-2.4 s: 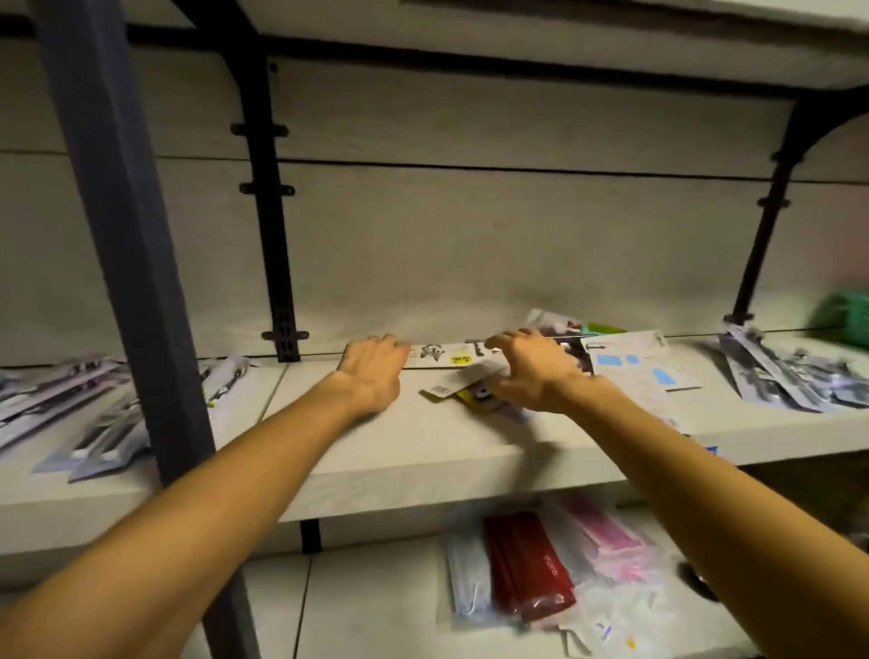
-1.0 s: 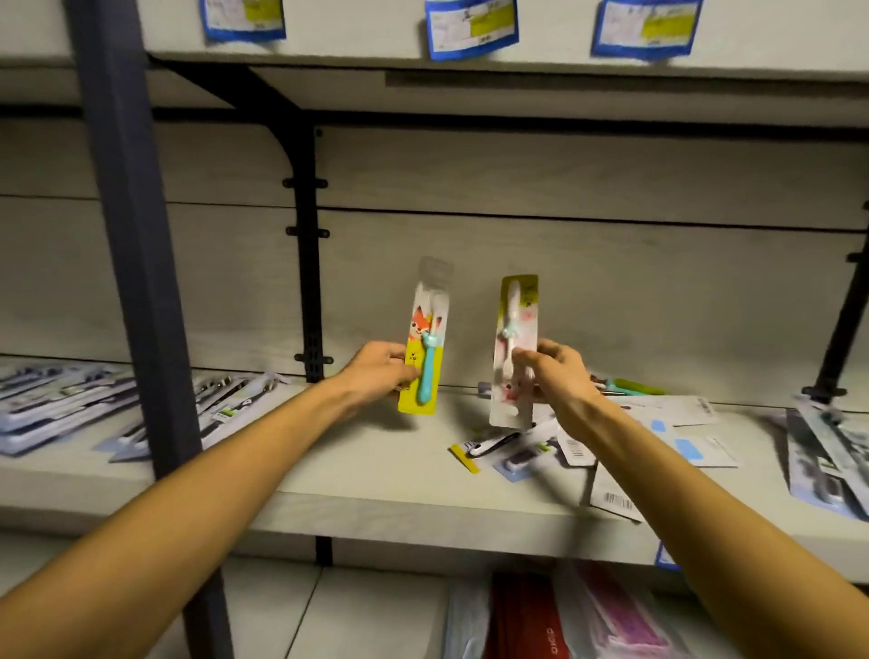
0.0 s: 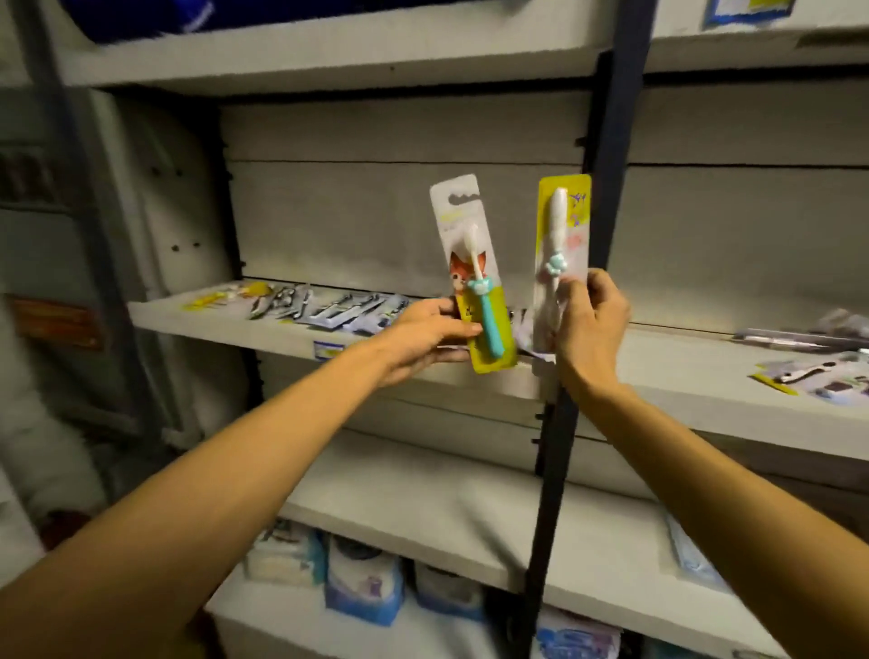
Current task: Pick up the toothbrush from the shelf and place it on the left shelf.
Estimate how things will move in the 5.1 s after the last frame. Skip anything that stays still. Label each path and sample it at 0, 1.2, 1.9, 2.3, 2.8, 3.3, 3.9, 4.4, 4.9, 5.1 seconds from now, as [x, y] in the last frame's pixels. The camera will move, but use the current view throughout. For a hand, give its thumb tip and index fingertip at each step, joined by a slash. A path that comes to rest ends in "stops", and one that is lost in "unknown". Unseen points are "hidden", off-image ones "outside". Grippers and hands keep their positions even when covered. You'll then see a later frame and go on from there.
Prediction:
teal fox toothbrush in yellow pack: [472, 276] [194, 287] [200, 291] stops
white children's toothbrush in pink and yellow pack: [561, 261] [228, 287] [220, 291] stops
black and white Jing Pai toothbrush pack: [801, 374] [801, 374] [801, 374] [801, 374] [801, 374] [801, 374] [801, 374] [803, 364] [793, 317] [783, 290]
second teal fox toothbrush in yellow pack: [845, 323] [845, 323] [845, 323] [845, 323] [845, 323] [845, 323] [845, 323] [839, 333] [855, 288] outside
left hand: [476, 334]/[485, 320] [197, 284]/[202, 276] [199, 285]/[207, 286] [217, 279]/[225, 268] [375, 366]/[385, 336] [623, 430]/[629, 396] [823, 364]/[801, 339] [826, 366]/[799, 348] [800, 332]/[783, 315] [802, 315]/[774, 306]
right hand: [569, 282]/[559, 291] [225, 282]/[237, 272] [230, 274]/[243, 278] [243, 286]/[272, 274] [423, 384]/[444, 344] [697, 467]/[727, 423] outside outside outside outside

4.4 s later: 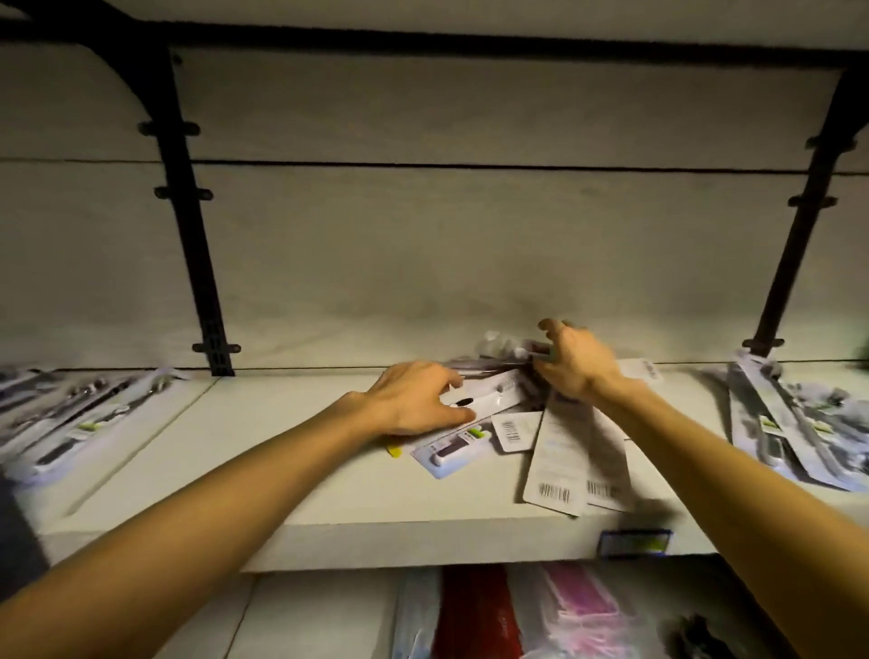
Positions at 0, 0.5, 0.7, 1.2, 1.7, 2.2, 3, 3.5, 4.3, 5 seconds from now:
black and white Jing Pai toothbrush pack: [464, 404] [447, 349] [419, 321] [124, 329] outside outside outside outside stops
second teal fox toothbrush in yellow pack: [523, 348] [526, 301] [534, 286] [290, 331] outside outside outside outside outside outside
left hand: [473, 409]/[461, 383] [440, 373]/[423, 352] [424, 357]/[395, 348] [85, 413]/[69, 377] outside outside outside outside outside outside
right hand: [537, 361]/[541, 325] [521, 310]/[533, 312] [526, 274]/[541, 278] [252, 284]/[319, 250] outside outside outside outside outside outside

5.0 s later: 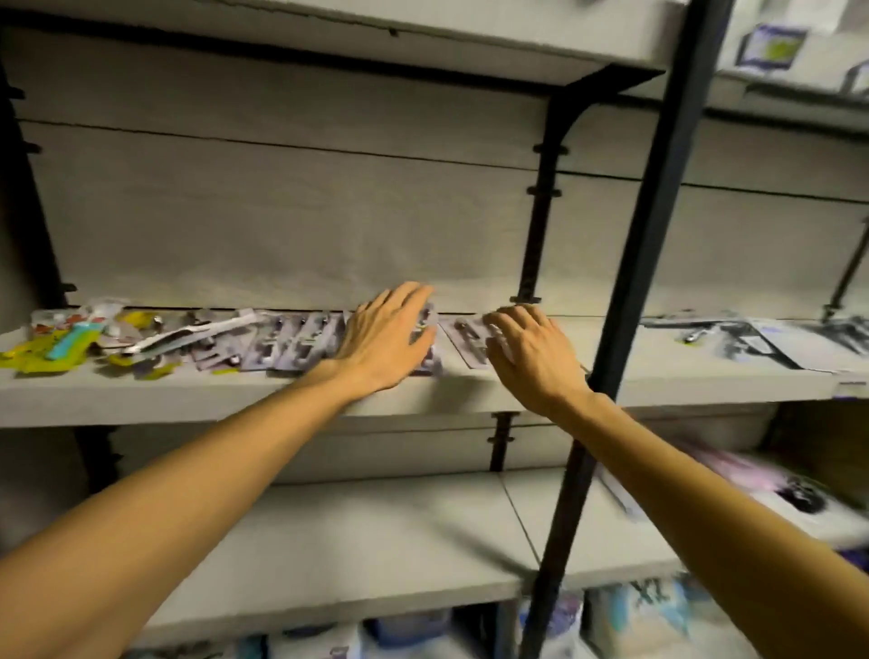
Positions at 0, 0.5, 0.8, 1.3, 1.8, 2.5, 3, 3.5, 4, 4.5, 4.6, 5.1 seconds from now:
dark toothbrush in lavender pack: hidden [688, 323] [688, 323] [688, 323] [681, 321] [653, 304] [656, 263] [690, 282] [754, 296] [781, 294] [770, 295] [699, 291]
second dark toothbrush in lavender pack: hidden hidden hidden hidden hidden [685, 288] [726, 249] [731, 290] [778, 307] [811, 300] [807, 300] [748, 298]
left hand: [432, 324]/[429, 285] [691, 395]/[679, 377] [729, 375]/[709, 357] [712, 323]/[699, 310] [688, 320]/[673, 309] [645, 294]/[636, 299] [658, 290]/[658, 287] [716, 316]/[711, 309] [789, 321]/[773, 307] [820, 336]/[806, 319] [812, 341]/[799, 323] [750, 368]/[733, 341]
right hand: [486, 342]/[485, 319] [737, 417]/[728, 389] [780, 398]/[770, 372] [781, 317]/[775, 299] [721, 328]/[709, 320] [706, 291]/[705, 291] [738, 244]/[743, 248] [763, 285]/[750, 270] [815, 306]/[801, 291] [849, 313]/[836, 295] [844, 312]/[833, 295] [795, 328]/[791, 299]

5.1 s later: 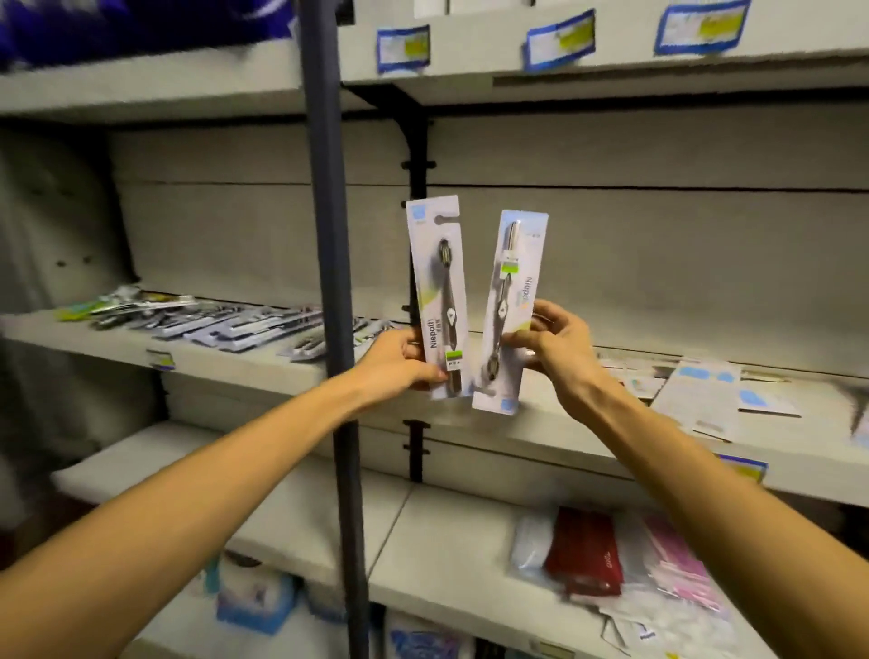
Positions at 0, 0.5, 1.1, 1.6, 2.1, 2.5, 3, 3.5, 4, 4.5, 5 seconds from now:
dark toothbrush in lavender pack: [440, 298] [246, 336] [305, 338] [305, 334] [305, 336] [305, 336] hidden hidden hidden hidden hidden
second dark toothbrush in lavender pack: [511, 311] [303, 349] [332, 335] [325, 333] [324, 336] [324, 336] hidden hidden hidden hidden hidden
green-handled toothbrush in lavender pack: [683, 394] [683, 394] [683, 394] [683, 394] [683, 394] [683, 394] [683, 394] [676, 395] [662, 381] [651, 353] [671, 345]
second green-handled toothbrush in lavender pack: [717, 399] [717, 399] [717, 399] [717, 399] [717, 399] [717, 399] [717, 399] [727, 411] [751, 403] [789, 386] [752, 356]
left hand: [441, 382]/[443, 352] [232, 388]/[240, 347] [282, 346]/[294, 337] [279, 329]/[278, 330] [291, 370]/[302, 371] [451, 408]/[462, 394] [593, 389]/[589, 377] [702, 392]/[657, 381] [701, 371]/[672, 366] [652, 340]/[667, 343] [668, 326]/[674, 325]
right hand: [510, 345]/[508, 310] [286, 358]/[296, 326] [315, 314]/[329, 321] [296, 311]/[319, 325] [337, 353]/[354, 363] [525, 431]/[548, 406] [670, 401]/[705, 391] [710, 383]/[728, 376] [748, 378]/[757, 384] [772, 352]/[775, 377] [755, 359]/[740, 345]

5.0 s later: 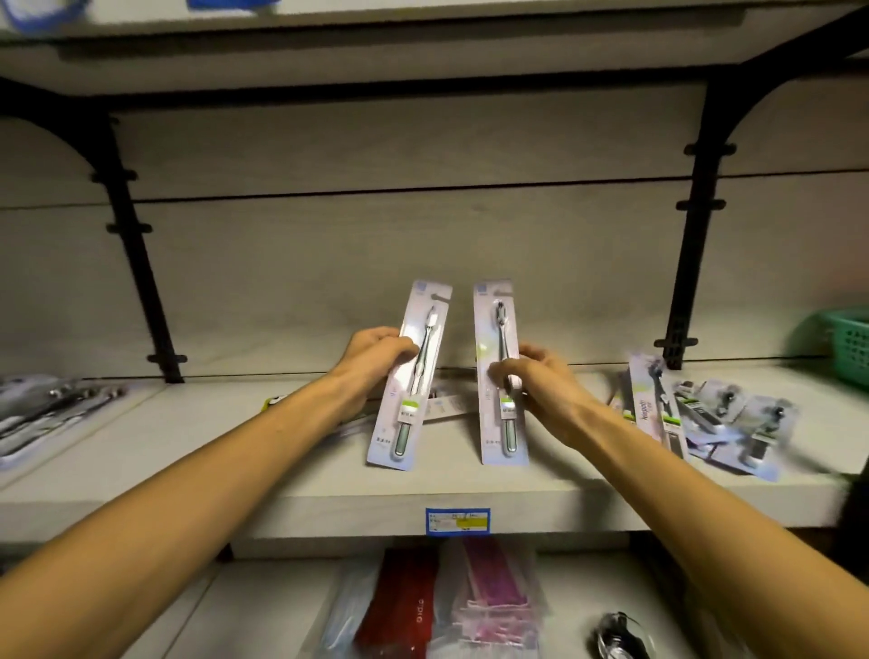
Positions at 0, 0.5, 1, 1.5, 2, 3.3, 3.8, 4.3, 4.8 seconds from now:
green-handled toothbrush in lavender pack: [410, 375] [490, 394] [595, 419] [572, 430] [572, 430] hidden hidden hidden hidden
second green-handled toothbrush in lavender pack: [500, 372] [580, 373] [680, 398] [613, 424] hidden hidden hidden hidden hidden
second black and white Jing Pai toothbrush pack: [276, 402] [276, 402] [276, 402] [276, 402] [353, 393] [227, 353] outside outside outside
white cat toothbrush in pink and yellow pack: [498, 375] [498, 375] [498, 375] [498, 375] [477, 372] [339, 325] outside outside outside
left hand: [412, 352]/[418, 350] [480, 391]/[495, 362] [579, 406]/[604, 385] [490, 367]/[497, 360] [370, 384]/[358, 376] [238, 338]/[221, 333] outside outside outside
right hand: [498, 377]/[491, 360] [575, 381]/[592, 355] [670, 384]/[675, 391] [567, 359]/[569, 338] [508, 373]/[508, 369] [355, 318]/[351, 312] [17, 407]/[22, 411] outside outside

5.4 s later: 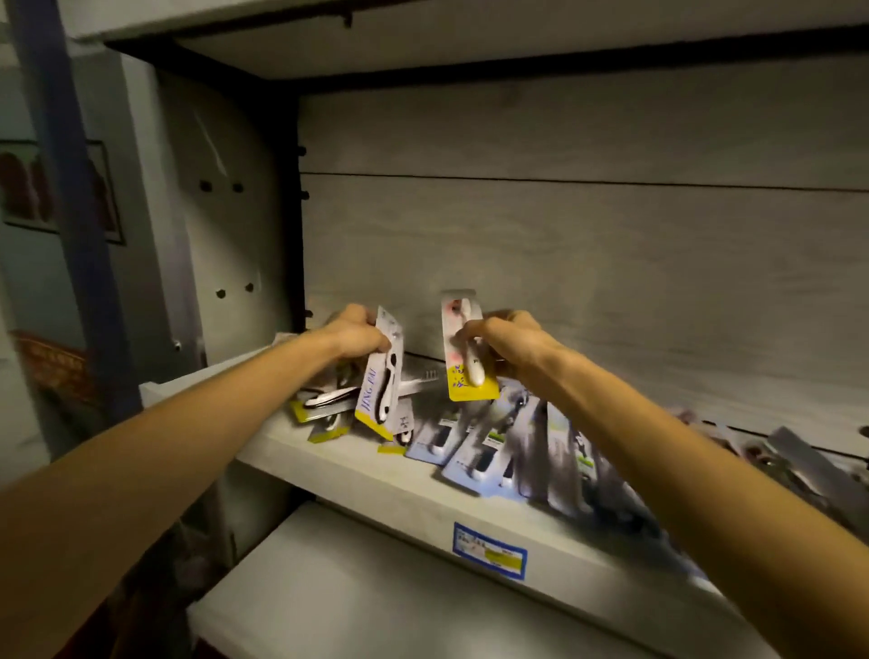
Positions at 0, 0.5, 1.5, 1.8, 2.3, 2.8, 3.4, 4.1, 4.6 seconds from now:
white cat toothbrush in pink and yellow pack: [467, 345] [375, 324] [309, 361] [309, 361] [309, 361] hidden hidden hidden hidden
left hand: [386, 351]/[382, 342] [327, 328]/[322, 327] [325, 325]/[325, 327] [353, 322]/[355, 324] [605, 590]/[581, 521] outside outside outside outside
right hand: [459, 341]/[466, 335] [374, 319]/[392, 317] [385, 339]/[389, 344] [462, 362]/[491, 360] outside/[804, 619] unknown

